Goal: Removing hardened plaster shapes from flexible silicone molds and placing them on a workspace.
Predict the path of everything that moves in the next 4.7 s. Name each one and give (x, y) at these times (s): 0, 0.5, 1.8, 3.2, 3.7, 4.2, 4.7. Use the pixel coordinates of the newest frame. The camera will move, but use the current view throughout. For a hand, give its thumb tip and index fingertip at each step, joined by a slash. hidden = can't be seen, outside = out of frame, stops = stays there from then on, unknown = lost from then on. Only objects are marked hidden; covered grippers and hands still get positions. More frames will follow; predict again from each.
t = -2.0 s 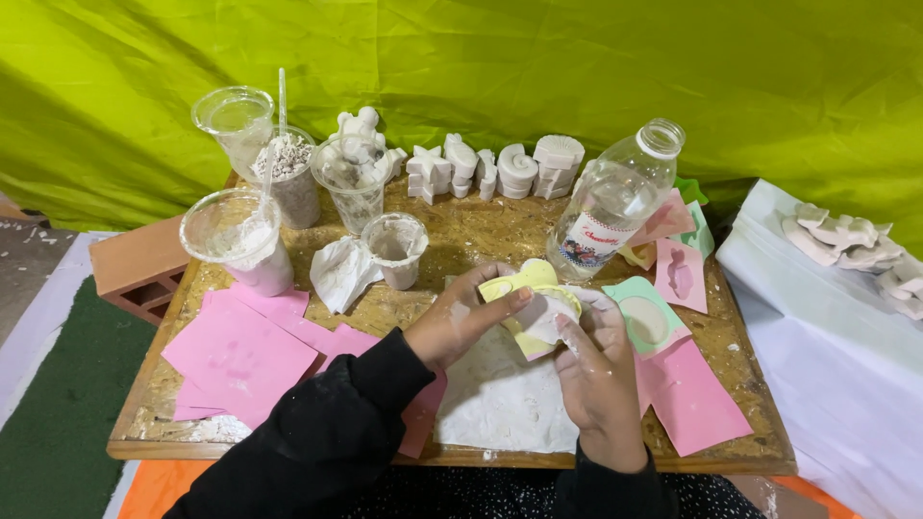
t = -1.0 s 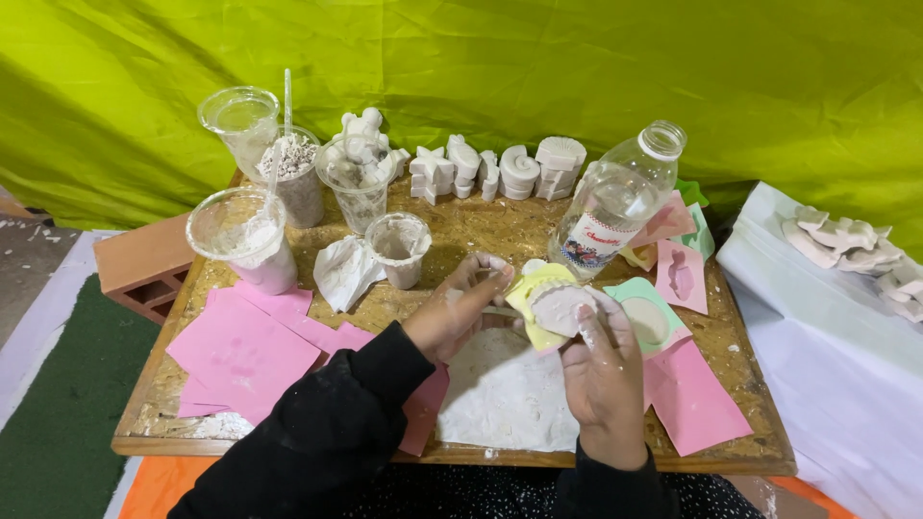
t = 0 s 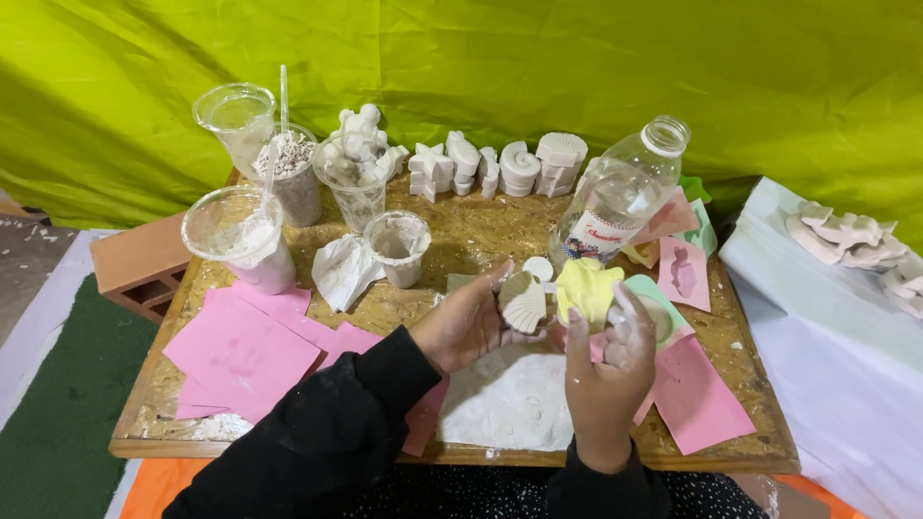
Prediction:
yellow silicone mold: (586, 293) (592, 307) (576, 307) (686, 201) stops
white plaster scallop shell: (522, 301) (520, 306) (512, 301) (502, 301) (501, 295) (499, 295) (502, 302)
left hand: (508, 264)/(548, 282) (512, 271)/(545, 285) (505, 246)/(544, 279) (501, 262)/(520, 277) (498, 263)/(524, 285) (495, 262)/(519, 281) (511, 276)/(497, 271)
right hand: (573, 317)/(613, 290) (603, 314)/(639, 278) (597, 304)/(630, 277) (685, 237)/(689, 224) (574, 389)/(593, 355) (586, 377)/(585, 367) (543, 367)/(549, 344)

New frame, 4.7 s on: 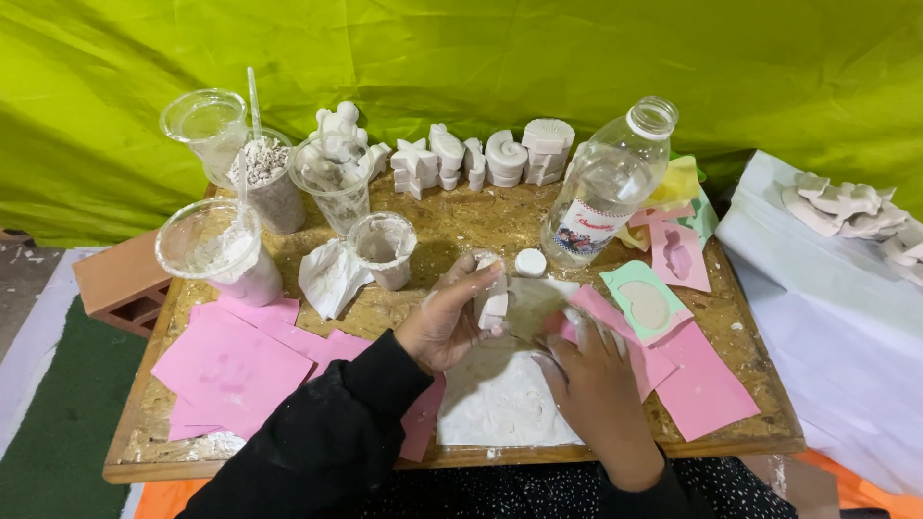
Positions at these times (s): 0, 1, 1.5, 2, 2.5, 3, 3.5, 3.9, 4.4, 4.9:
white plaster scallop shell: (492, 298) (471, 285) (483, 303) hidden hidden hidden hidden hidden (487, 319) hidden
plaster-coated wooden stick: hidden (546, 326) (520, 348) (551, 385) stops
stained pink paper sheet: (623, 339) (623, 339) (623, 339) (623, 339) (623, 339) (633, 331) (782, 321) (841, 323) (783, 316) (784, 310)
mint green snail-shell mold: (645, 301) (645, 301) (645, 301) (645, 301) (645, 301) (645, 301) (645, 301) (653, 302) (649, 305) (606, 302)
left hand: (498, 272)/(486, 267) (453, 252)/(486, 262) (490, 267)/(493, 277) (520, 322)/(514, 310) (520, 327)/(514, 302) (536, 319)/(537, 298) (549, 310)/(542, 315) (628, 293)/(594, 311) (630, 283)/(615, 282) (573, 267)/(571, 282)
right hand: (538, 361)/(544, 337) (564, 348)/(560, 336) (552, 366)/(550, 354) (664, 379)/(674, 361) (697, 371)/(713, 358) (619, 400)/(620, 378) (818, 360)/(822, 352) (830, 355)/(845, 359) (808, 346)/(809, 350) (801, 351)/(794, 361)

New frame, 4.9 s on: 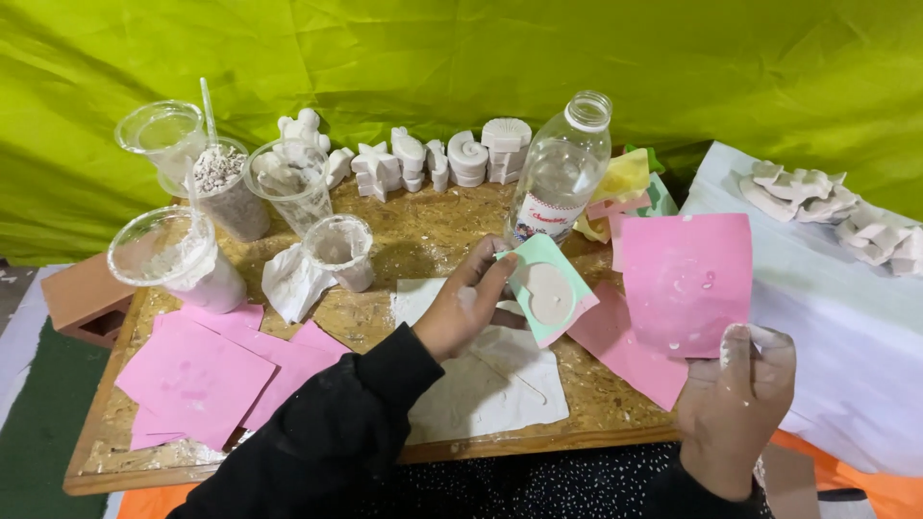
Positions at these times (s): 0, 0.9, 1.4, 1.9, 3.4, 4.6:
plaster-coated wooden stick: (516, 376) (516, 376) (516, 376) (516, 376) (516, 376) (499, 348)
stained pink paper sheet: (687, 284) (535, 301) (533, 307) (606, 297) (808, 235) (775, 241)
mint green snail-shell mold: (547, 290) hidden hidden (606, 298) (808, 232) (777, 237)
left hand: (516, 258)/(516, 273) (504, 285)/(519, 276) (478, 258)/(532, 269) (486, 258)/(526, 280) (474, 233)/(492, 249) (456, 342)/(455, 288)
right hand: (739, 329)/(734, 340) (514, 370)/(537, 327) (558, 364)/(539, 312) (644, 323)/(632, 340) (827, 230)/(860, 238) (513, 364)/(519, 355)

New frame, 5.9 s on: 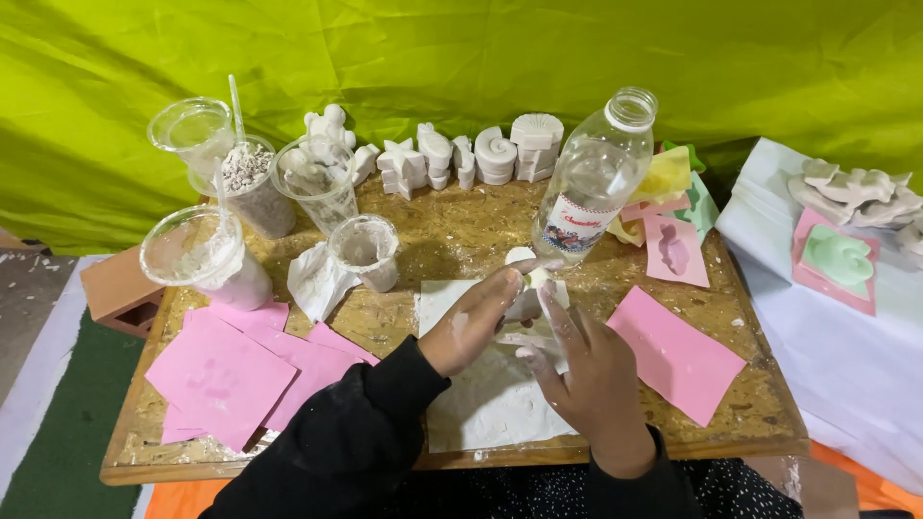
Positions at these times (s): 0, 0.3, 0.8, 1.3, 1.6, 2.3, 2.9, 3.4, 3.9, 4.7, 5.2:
white plaster scallop shell: (529, 294) (525, 294) (518, 290) (519, 295) (524, 310) stops
plaster-coated wooden stick: (532, 343) (536, 347) (549, 332) (554, 315) (565, 301) (561, 306) (555, 311) (566, 306) (543, 315) (553, 310) (559, 313)
left hand: (513, 272)/(555, 258) (510, 270)/(550, 259) (494, 255)/(550, 266) (502, 260)/(554, 274) (514, 272)/(547, 290) (517, 276)/(547, 312) (511, 269)/(552, 288) (513, 269)/(553, 292) (485, 251)/(558, 274) stops
right hand: (534, 348)/(545, 293) (530, 351)/(547, 293) (550, 338)/(542, 320) (568, 327)/(558, 310) (584, 325)/(579, 316) (575, 328)/(567, 313) (570, 327)/(564, 314) (580, 328)/(573, 317) (561, 333)/(553, 320) (568, 328)/(561, 318) (568, 324)/(566, 317)

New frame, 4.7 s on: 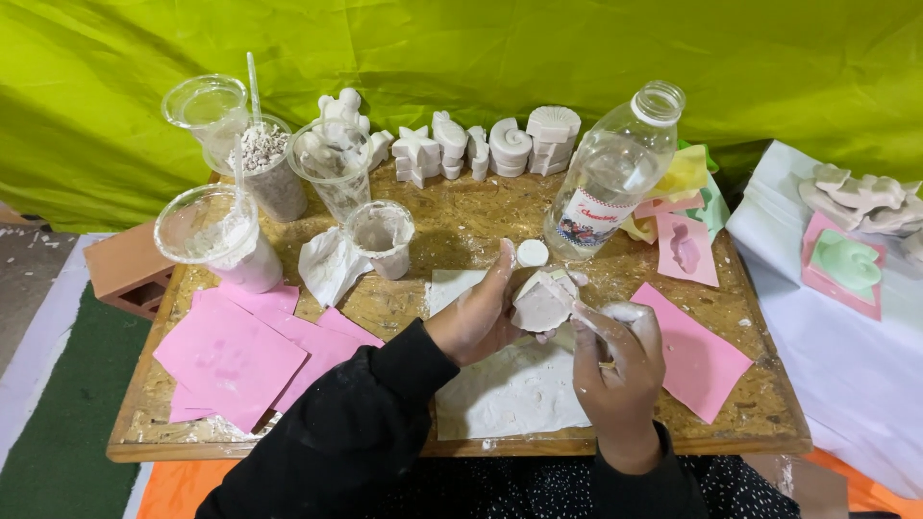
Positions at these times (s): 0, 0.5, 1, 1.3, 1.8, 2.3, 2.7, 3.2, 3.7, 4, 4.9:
white plaster scallop shell: (545, 301) (545, 302) (535, 290) (532, 281) (535, 275) (535, 275) (534, 278) (538, 283) (537, 284) (538, 288) (533, 291)
plaster-coated wooden stick: (570, 304) (575, 307) (565, 303) (558, 319) (532, 317) (551, 317) (556, 317) (566, 316) (561, 321) (577, 309) (568, 310)
left hand: (503, 244)/(570, 263) (508, 246)/(575, 267) (503, 236)/(569, 267) (508, 241)/(557, 261) (508, 245)/(560, 255) (508, 243)/(561, 252) (511, 245)/(558, 260) (517, 250)/(559, 264) (516, 251)/(560, 264) (520, 253)/(571, 261) (520, 258)/(556, 269)
right hand: (585, 323)/(579, 312) (584, 319)/(583, 312) (583, 324)/(580, 312) (569, 330)/(564, 316) (558, 337)/(546, 319) (564, 335)/(559, 319) (569, 332)/(565, 319) (578, 328)/(575, 318) (568, 333)/(570, 321) (590, 324)/(588, 313) (583, 328)/(581, 314)

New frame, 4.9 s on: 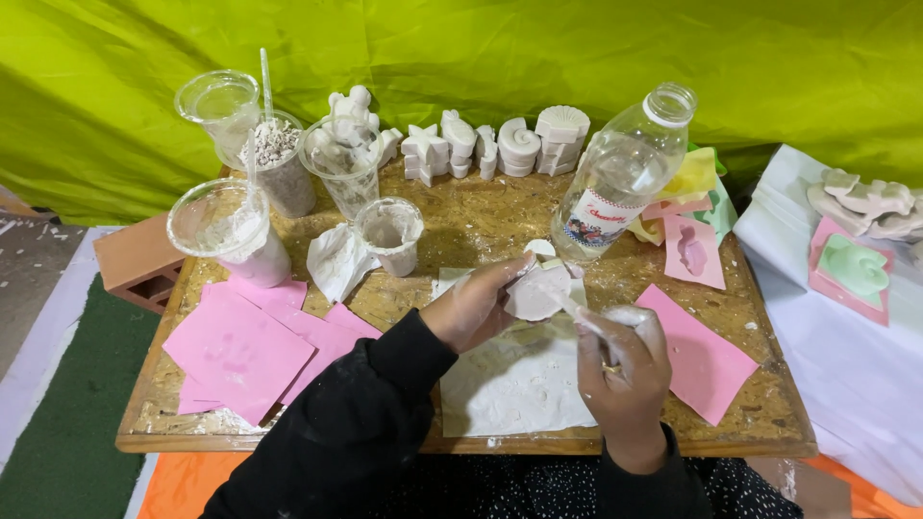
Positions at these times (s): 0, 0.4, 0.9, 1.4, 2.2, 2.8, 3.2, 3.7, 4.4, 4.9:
white plaster scallop shell: (539, 290) (545, 270) (535, 274) (534, 286) (526, 294) (525, 303) (526, 311) (528, 318) (515, 332) (513, 337)
plaster-coated wooden stick: (575, 310) (545, 342) (539, 349) (544, 345) (556, 330) (576, 307) (574, 313) (571, 322) (557, 337) (551, 338)
left hand: (527, 257)/(562, 269) (530, 265)/(567, 244) (516, 246)/(563, 250) (521, 256)/(556, 270) (525, 254)/(555, 267) (520, 265)/(531, 264) (521, 274)/(531, 275) (529, 279)/(543, 284) (533, 293)/(545, 310) (536, 300)/(533, 336)
right hand: (590, 328)/(588, 314) (532, 361)/(562, 286) (525, 363)/(536, 306) (534, 360)/(558, 292) (561, 337)/(576, 291) (594, 324)/(609, 292) (590, 325)/(602, 295) (583, 329)/(591, 307) (567, 338)/(571, 338) (564, 341)/(573, 342)

